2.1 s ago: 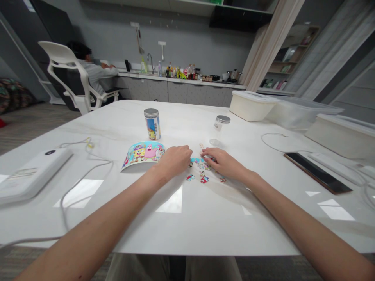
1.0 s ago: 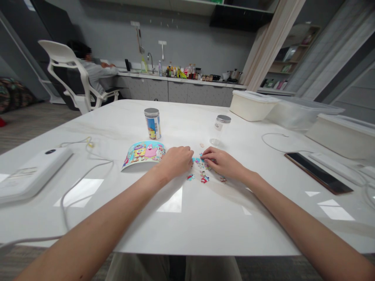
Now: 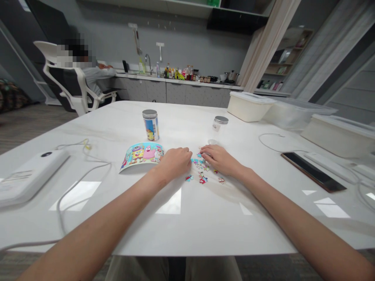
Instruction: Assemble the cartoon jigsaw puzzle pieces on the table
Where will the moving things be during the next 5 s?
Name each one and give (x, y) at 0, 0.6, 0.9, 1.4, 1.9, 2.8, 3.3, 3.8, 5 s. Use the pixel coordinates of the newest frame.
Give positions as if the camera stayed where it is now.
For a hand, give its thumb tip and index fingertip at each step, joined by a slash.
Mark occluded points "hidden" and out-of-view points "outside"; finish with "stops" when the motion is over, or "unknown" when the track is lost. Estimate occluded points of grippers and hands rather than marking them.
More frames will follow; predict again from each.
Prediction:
left hand: (188, 160)/(188, 162) (188, 159)/(187, 161) (198, 156)/(197, 154) (203, 151)/(196, 150) (205, 154)/(197, 152) stops
right hand: (203, 155)/(198, 155) (206, 158)/(199, 155) (203, 153)/(199, 152) stops

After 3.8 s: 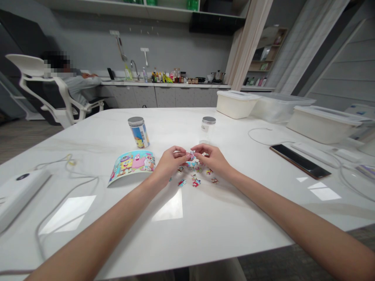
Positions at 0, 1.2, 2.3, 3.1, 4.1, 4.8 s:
pink and white puzzle piece: (190, 155) (190, 154) (190, 154) (180, 155) (178, 156) (180, 159)
white and blue puzzle piece: (193, 155) (194, 156) (193, 154) (202, 154) (204, 153) hidden
left hand: (195, 156)/(185, 154) (196, 157)/(186, 154) (192, 154)/(185, 153) (177, 153)/(179, 153) (172, 154)/(176, 156) (172, 160)/(178, 162)
right hand: (194, 155)/(191, 152) (194, 155)/(190, 153) (194, 154)/(197, 150) (205, 155)/(199, 157) (206, 156)/(199, 157) (203, 155)/(199, 153)

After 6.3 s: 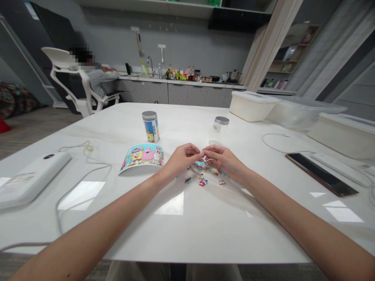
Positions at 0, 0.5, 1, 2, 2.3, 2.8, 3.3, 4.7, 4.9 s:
left hand: (206, 155)/(200, 156) (207, 159)/(199, 156) (206, 157)/(198, 154) (201, 154)/(195, 152) (202, 156)/(195, 152) (202, 154)/(197, 154) (194, 153)/(196, 153) (196, 159)/(201, 156) (199, 160)/(202, 155)
right hand: (203, 152)/(204, 152) (203, 156)/(200, 154) (203, 154)/(200, 153) (204, 155)/(204, 153) (203, 155)/(203, 154) (209, 148)/(211, 147) (207, 153)/(205, 151) (211, 150)/(209, 151) (207, 149)/(205, 150)

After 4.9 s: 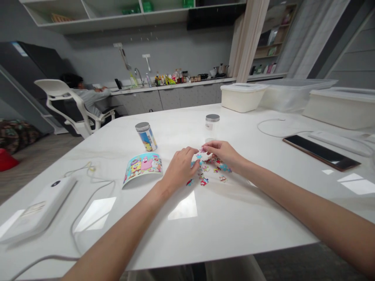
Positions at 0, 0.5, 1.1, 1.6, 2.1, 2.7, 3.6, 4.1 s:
left hand: (197, 160)/(200, 155) (193, 157)/(194, 159) (190, 160)/(192, 160) (195, 163)/(198, 162) (198, 163)/(198, 167) (198, 159)/(198, 159) (182, 159)/(188, 163) (184, 160)/(191, 157)
right hand: (203, 149)/(202, 150) (205, 153)/(200, 153) (209, 155)/(203, 158) (211, 158)/(208, 157) (213, 156)/(210, 158) (205, 159)/(200, 160) (214, 155)/(212, 156) (214, 150)/(207, 151)

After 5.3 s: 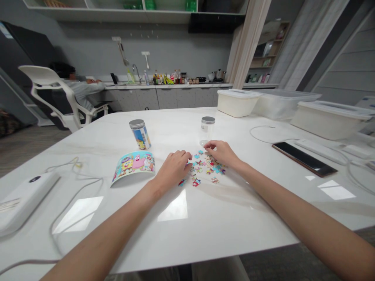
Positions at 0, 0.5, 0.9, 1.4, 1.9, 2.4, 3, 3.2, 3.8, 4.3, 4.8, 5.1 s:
left hand: (190, 164)/(191, 162) (189, 164)/(191, 162) (192, 159)/(191, 159) (179, 159)/(181, 162) (176, 158)/(181, 159) (186, 164)/(191, 164) (192, 170)/(197, 172) (192, 171)/(196, 174) (193, 171)/(198, 174) (193, 172)/(198, 174) (196, 170)/(201, 169) (205, 178)/(208, 171)
right hand: (208, 149)/(204, 149) (209, 152)/(206, 153) (198, 157)/(192, 157) (209, 154)/(205, 157) (208, 158)/(205, 159) (208, 155)/(204, 157) (210, 158)/(206, 159) (210, 159)/(208, 160) (210, 160)/(209, 160) (209, 158)/(207, 160) (218, 162)/(215, 159) (219, 160)/(218, 159)

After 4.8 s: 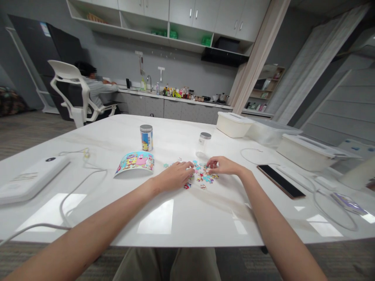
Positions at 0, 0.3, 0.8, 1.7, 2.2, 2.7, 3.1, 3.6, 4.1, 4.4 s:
light blue puzzle piece: hidden hidden hidden (209, 162) (195, 162) (191, 164) stops
left hand: (189, 176)/(193, 175) (195, 183)/(199, 178) (194, 182)/(194, 181) (193, 182)/(193, 180) (192, 172)/(191, 167) (192, 168)/(190, 167) stops
right hand: (208, 172)/(207, 169) (210, 171)/(209, 170) (209, 167)/(207, 168) (215, 163)/(208, 164) (194, 165)/(196, 163) (192, 168)/(193, 164) (192, 170)/(193, 165) (191, 169)/(193, 167) (191, 165)/(192, 168) (191, 165)/(193, 167)

